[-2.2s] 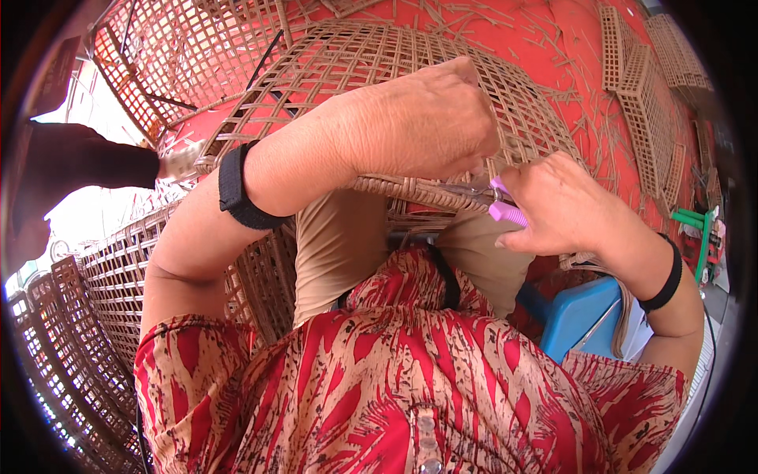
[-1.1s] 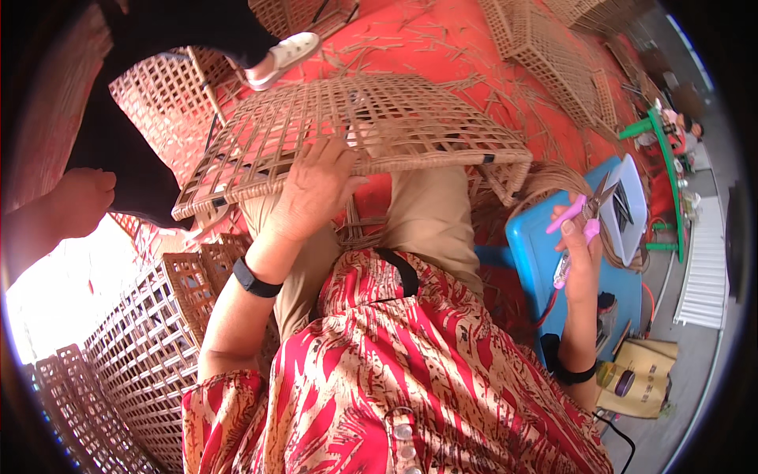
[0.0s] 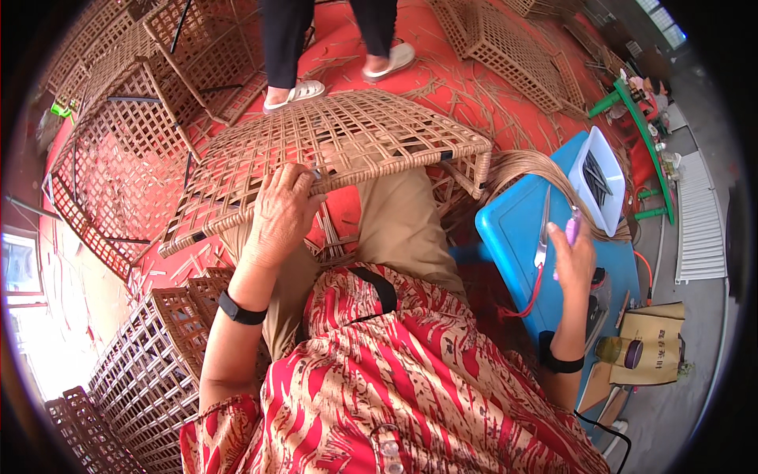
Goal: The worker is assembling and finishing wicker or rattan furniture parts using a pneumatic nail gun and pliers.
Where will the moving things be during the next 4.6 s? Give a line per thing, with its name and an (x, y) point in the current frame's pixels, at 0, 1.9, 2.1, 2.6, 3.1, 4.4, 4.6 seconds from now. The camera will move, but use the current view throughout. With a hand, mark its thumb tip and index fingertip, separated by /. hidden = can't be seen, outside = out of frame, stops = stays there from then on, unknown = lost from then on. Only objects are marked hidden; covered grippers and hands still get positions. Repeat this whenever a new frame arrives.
woven wicker tray frame: (332, 145) (309, 63) (304, 69) (287, 80) (290, 66) (418, 83) (409, 88)
pink-handled cutting pliers: (573, 225) (587, 268) stops
left hand: (321, 197)/(313, 179) (272, 22)/(261, 18) (258, 22)/(254, 23) (234, 35)/(228, 31) (198, 17)/(194, 6) (418, 66)/(405, 47) (483, 87)/(481, 62)
right hand: (551, 228)/(573, 217) (344, 174)/(353, 159) (410, 114)/(408, 120) (411, 91)/(429, 84) outside (322, 63)/(320, 43) (326, 80)/(316, 58)

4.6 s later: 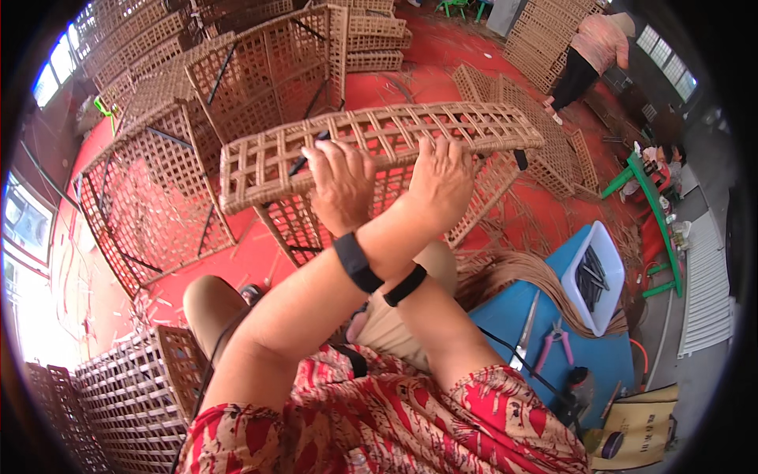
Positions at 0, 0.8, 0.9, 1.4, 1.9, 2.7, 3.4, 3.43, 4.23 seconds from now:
woven wicker tray frame: (391, 178) (411, 230) (414, 251) (428, 276) (423, 262) (399, 252) (391, 252) stops
metal weaving blade with red cord: (526, 332) (526, 332) (526, 332) (526, 332) (529, 330) (483, 272) (479, 272) (481, 273) (510, 189)
left hand: (457, 177)/(458, 152) (412, 174)/(418, 175) (419, 195)/(426, 195) (405, 237)/(410, 225) (399, 242)/(403, 232) (364, 318)/(364, 272) (363, 320)/(362, 274) (364, 320)/(362, 274) (361, 308)/(354, 272)
right hand: (320, 168)/(311, 149) (329, 295)/(322, 278) (331, 324)/(323, 310) (356, 350)/(347, 339) (522, 353)/(538, 337) (500, 288)/(503, 267) (495, 283)/(502, 275) (494, 284)/(501, 277) (525, 207)/(514, 226)

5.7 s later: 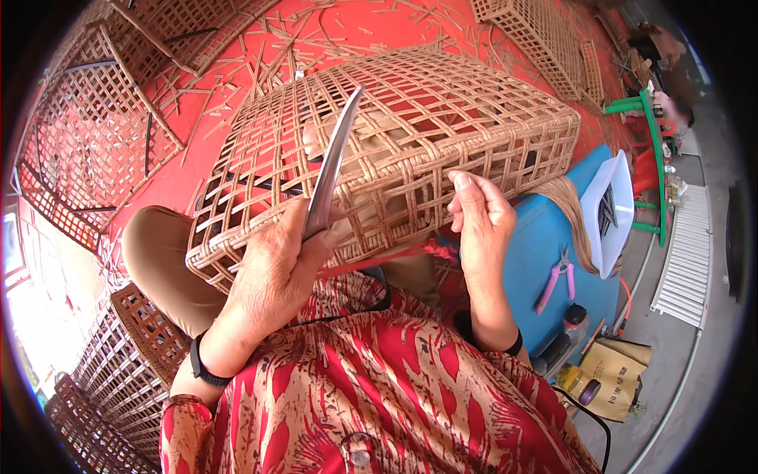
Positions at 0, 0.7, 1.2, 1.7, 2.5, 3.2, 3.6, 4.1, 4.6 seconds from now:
woven wicker tray frame: (379, 148) (372, 149) (385, 144) (396, 142) (398, 146) (386, 140) (379, 142) (372, 148) (369, 152)
metal weaving blade with red cord: (330, 166) (329, 187) (357, 196) (368, 172) (333, 174) (333, 173) (379, 191) (370, 218) (381, 209)
left hand: (329, 243)/(327, 223) (306, 226)/(312, 192) (315, 220)/(333, 193) (315, 191)/(335, 166) (307, 191)/(318, 172) (310, 190)/(311, 166) (325, 238)/(355, 201) (369, 246)/(357, 254) (368, 242)/(370, 265)
right hand: (458, 178)/(452, 180) (434, 168)/(443, 155) (436, 178)/(436, 172) (436, 193)/(430, 179) (434, 190)/(429, 178) (445, 193)/(431, 175) stops

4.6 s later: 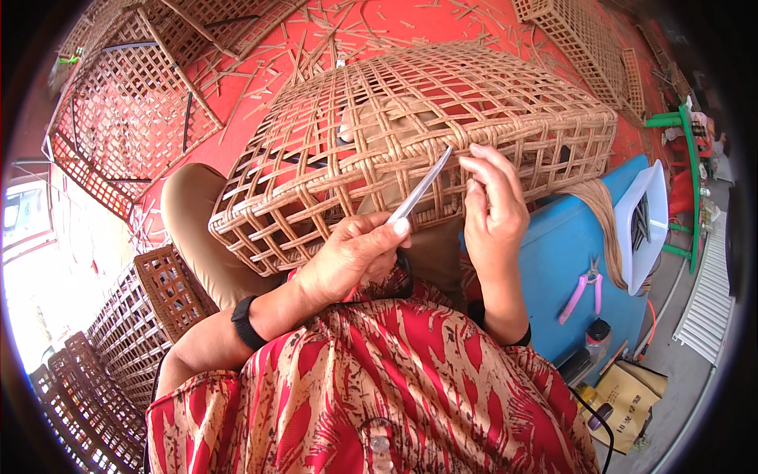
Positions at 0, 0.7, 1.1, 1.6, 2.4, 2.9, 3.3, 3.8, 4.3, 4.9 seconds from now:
woven wicker tray frame: (409, 136) (420, 136) (364, 65) (370, 16) (372, 6) (386, 20) (365, 23) (437, 23) outside outside
metal weaving blade with red cord: (417, 193) (263, 153) (228, 25) outside outside hidden hidden hidden hidden (223, 78)
left hand: (401, 224)/(401, 249) (279, 194)/(257, 183) (230, 80)/(208, 48) outside outside outside outside unknown
right hand: (477, 186)/(466, 163) (479, 207)/(482, 192) (492, 117)/(478, 109) (433, 18)/(422, 8) outside outside (473, 87)/(474, 87) (545, 81)/(559, 79) (537, 31)/(544, 29) outside

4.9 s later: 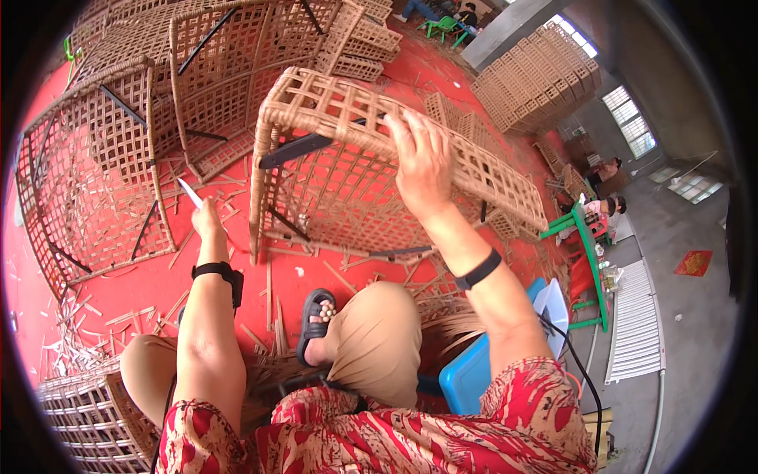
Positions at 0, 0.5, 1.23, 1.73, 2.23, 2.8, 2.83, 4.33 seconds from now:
woven wicker tray frame: (373, 178) (400, 263) (417, 323) (438, 320) (428, 319) (432, 309) (431, 309) (407, 316)
metal weaving blade with red cord: (191, 194) (217, 114) (251, 215) (396, 269) (428, 292) (440, 332) (440, 332) (399, 349)
left hand: (207, 193)/(210, 201) (217, 162)/(226, 164) (246, 265)/(229, 257) (362, 288)/(363, 266) (399, 303)/(416, 274) (404, 344)/(432, 320) (406, 346)/(434, 321) (391, 372)/(381, 360)
right hand: (410, 144)/(396, 115) (386, 292)/(380, 269) (366, 368)/(365, 352) (459, 317)/(476, 292) (455, 324)/(474, 310) (447, 347)/(465, 335) (447, 347)/(465, 335) (441, 339)/(459, 322)

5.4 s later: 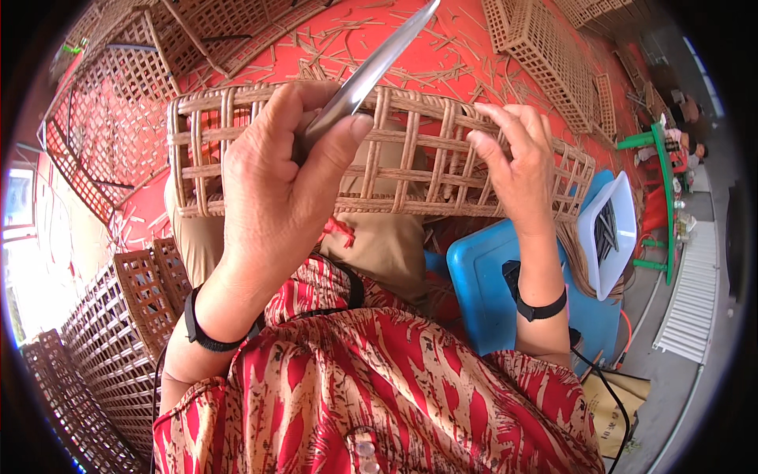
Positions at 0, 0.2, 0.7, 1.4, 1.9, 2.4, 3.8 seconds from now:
woven wicker tray frame: (385, 154) (369, 150) (385, 54) (397, 21) (388, 19) (393, 16) (407, 22)
metal weaving blade with red cord: (365, 77) (324, 93) outside outside outside outside hidden
left hand: (355, 124)/(336, 106) (318, 136)/(301, 115) outside outside outside outside outside
right hand: (474, 135)/(485, 110) (475, 109)/(472, 96) outside (467, 11)/(455, 6) outside outside (537, 56)/(535, 53)

